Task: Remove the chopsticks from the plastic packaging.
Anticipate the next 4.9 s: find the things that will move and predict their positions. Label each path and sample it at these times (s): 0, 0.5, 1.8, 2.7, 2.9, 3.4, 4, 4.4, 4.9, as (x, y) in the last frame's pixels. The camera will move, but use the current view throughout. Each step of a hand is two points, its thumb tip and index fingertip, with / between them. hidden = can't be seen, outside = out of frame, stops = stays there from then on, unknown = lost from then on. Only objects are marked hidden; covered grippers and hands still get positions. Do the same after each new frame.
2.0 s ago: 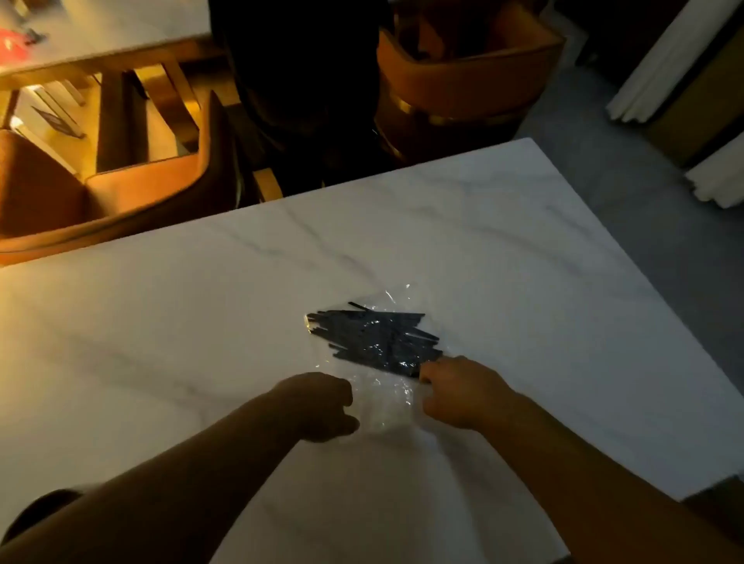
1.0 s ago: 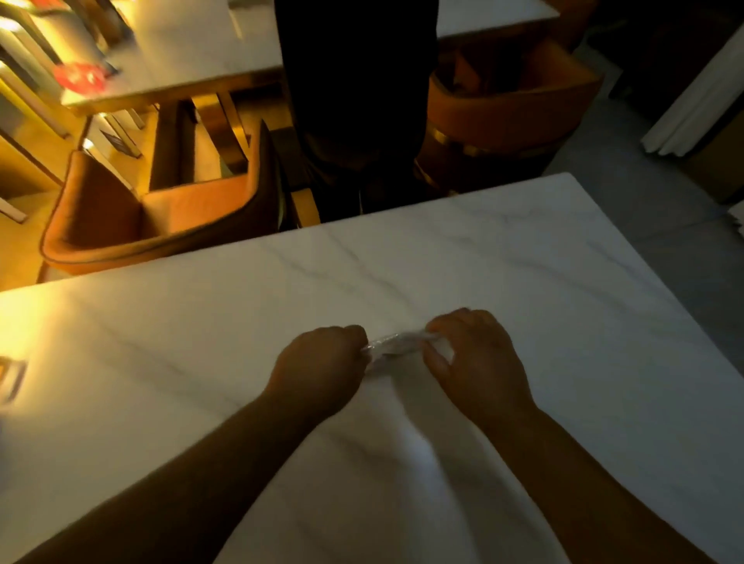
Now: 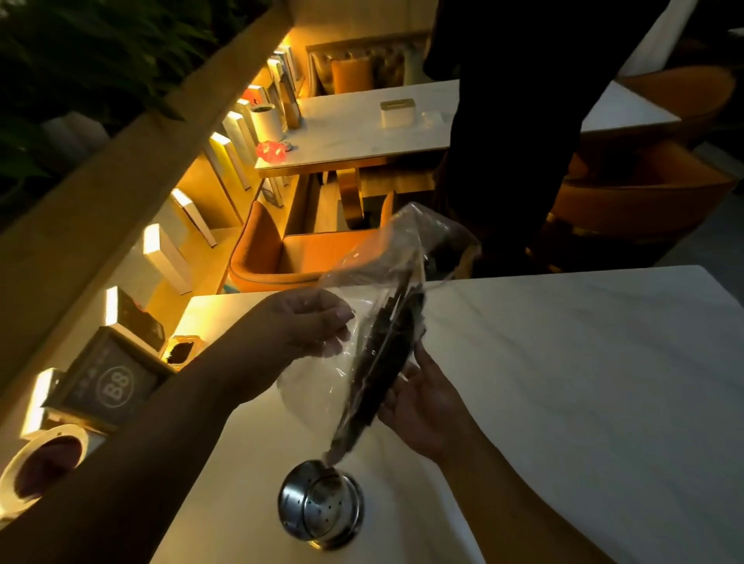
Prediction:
clear plastic packaging bag: (372, 331) (337, 340) (348, 354) (384, 366) (397, 373) (417, 366) (348, 351) (351, 359) (384, 421)
bundle of black chopsticks: (381, 363) (410, 373) (408, 403) (445, 420) (456, 429) (461, 439) (404, 417) (413, 408) (457, 469)
left hand: (351, 314)/(352, 326) (266, 330)/(255, 300) (226, 379)/(235, 371) (217, 373)/(211, 371) (268, 401)/(260, 372) (276, 397)/(292, 395) (191, 363)/(211, 384) (212, 393)/(228, 409) (252, 479)/(265, 488)
right hand: (407, 342)/(376, 350) (419, 331)/(400, 329) (441, 300)/(422, 312) (496, 318)/(462, 338) (493, 330)/(460, 347) (519, 317)/(485, 336) (501, 305)/(467, 305) (467, 357)/(445, 364) (489, 416)/(471, 419)

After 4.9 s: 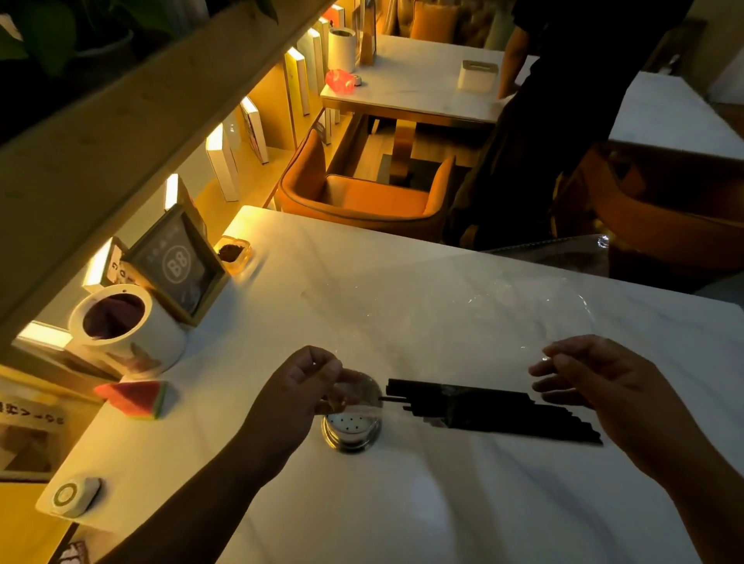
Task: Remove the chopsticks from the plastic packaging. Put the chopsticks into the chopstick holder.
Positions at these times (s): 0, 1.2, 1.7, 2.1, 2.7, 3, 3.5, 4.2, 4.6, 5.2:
clear plastic packaging bag: (465, 343) (385, 284) (371, 284) (357, 274) (366, 283) (385, 287) (479, 255) (601, 283) (588, 288) (529, 395)
bundle of black chopsticks: (488, 410) (360, 394) (351, 400) (348, 397) (360, 392) stops
left hand: (330, 363)/(342, 372) (311, 387)/(324, 389) (294, 387)/(309, 396) (284, 392)/(300, 399) (292, 395)/(306, 405) (291, 394)/(309, 405) (343, 355)/(350, 359) (446, 294)/(402, 286) (523, 325)/(509, 326) (483, 402)/(484, 398)
right hand: (564, 361)/(545, 360) (434, 247)/(429, 253) (450, 229)/(439, 236) (423, 215)/(412, 224) (422, 238)/(414, 246) (453, 253)/(442, 261) (547, 251)/(531, 255) (698, 309)/(686, 300) (624, 353)/(633, 346) (601, 449)/(598, 446)

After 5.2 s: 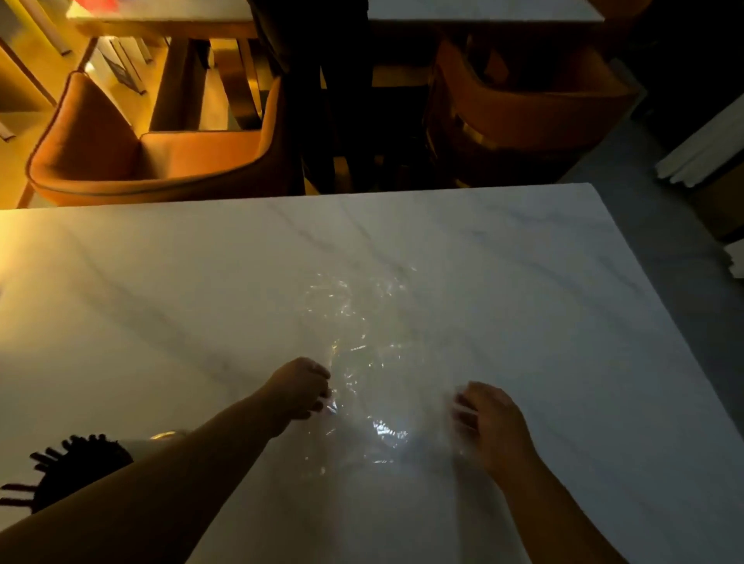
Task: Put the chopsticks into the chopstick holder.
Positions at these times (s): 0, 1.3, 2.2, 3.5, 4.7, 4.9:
clear plastic packaging bag: (372, 366) (339, 388) stops
bundle of black chopsticks: (79, 471) (79, 471) (61, 489) (15, 515) (47, 503) (63, 502)
left hand: (321, 393)/(324, 385) (113, 460)/(83, 381) (67, 494)/(68, 445) outside (73, 468)/(81, 413) (67, 451)/(76, 439)
right hand: (462, 396)/(461, 392) (176, 524)/(201, 425) (17, 499)/(80, 451) (70, 465)/(73, 431) (14, 477)/(48, 431) (75, 464)/(84, 440)

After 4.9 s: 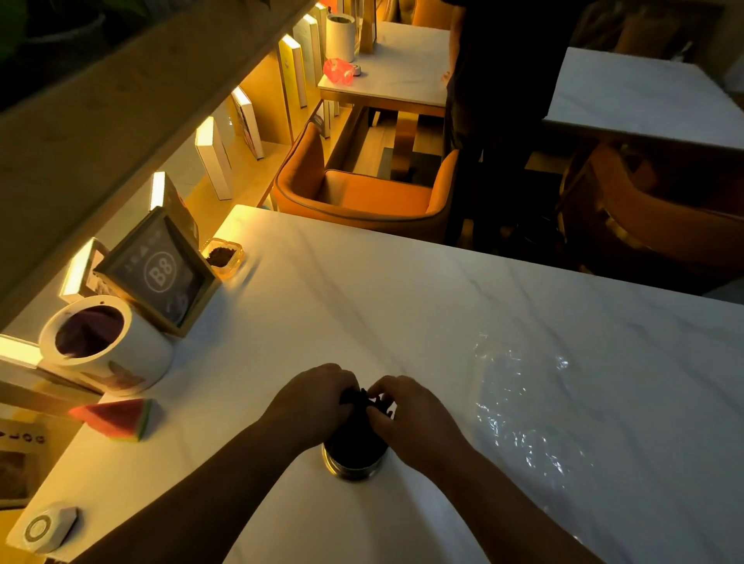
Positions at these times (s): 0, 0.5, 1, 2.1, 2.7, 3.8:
left hand: (360, 394)/(359, 388) (352, 377)/(351, 373) (265, 306)/(270, 300) (361, 407)/(361, 397) (306, 346)/(307, 340) (378, 492)/(371, 411)
right hand: (368, 405)/(367, 391) (366, 400)/(362, 389) (397, 388)/(386, 376) (371, 421)/(375, 402) (383, 392)/(380, 382) (381, 410)/(382, 389)

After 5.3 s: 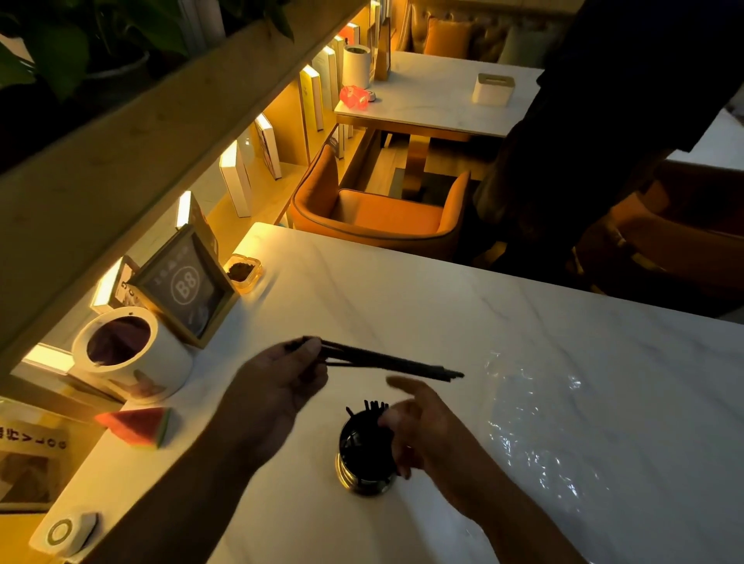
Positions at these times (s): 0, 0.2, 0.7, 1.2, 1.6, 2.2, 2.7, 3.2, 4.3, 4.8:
bundle of black chopsticks: (367, 442) (367, 442) (378, 445) (371, 449) (376, 449) (376, 449) (388, 453) (379, 450) (374, 446) (372, 452)
left hand: (319, 355)/(327, 351) (352, 397)/(357, 394) (381, 424)/(390, 389) (376, 408)/(375, 403) (326, 371)/(325, 368) (359, 421)/(355, 414) (391, 470)/(390, 429) (382, 438)/(385, 432) (361, 388)/(364, 381) (342, 393)/(351, 387)
right hand: (396, 404)/(389, 379) (430, 360)/(413, 377) (393, 413)/(391, 409) (384, 420)/(382, 416) (393, 412)/(389, 407) (422, 374)/(412, 397) (400, 428)/(402, 418) (392, 428)/(397, 429) (401, 425)/(400, 421) (408, 381)/(392, 383)

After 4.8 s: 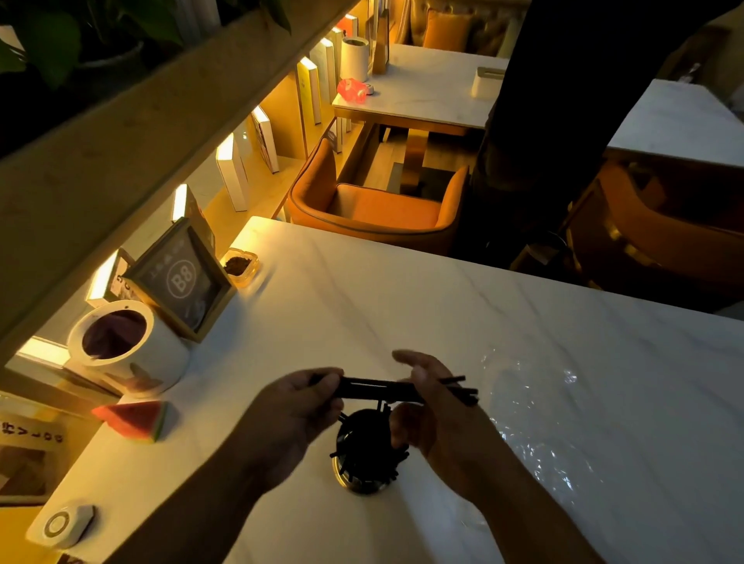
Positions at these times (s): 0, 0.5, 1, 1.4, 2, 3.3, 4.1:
bundle of black chopsticks: (367, 444) (371, 439) (379, 438) (376, 436) (377, 438) (364, 371) (399, 422)
left hand: (338, 386)/(347, 380) (377, 501)/(368, 428) (390, 473)/(381, 435) (391, 477)/(384, 445) (381, 473)/(386, 440) (302, 354)/(310, 343) (344, 418)/(346, 409)
right hand: (404, 374)/(388, 377) (375, 436)/(380, 409) (402, 421)/(404, 427) (385, 433)/(391, 399) (387, 442)/(385, 444) (392, 437)/(386, 420) (415, 391)/(414, 405)

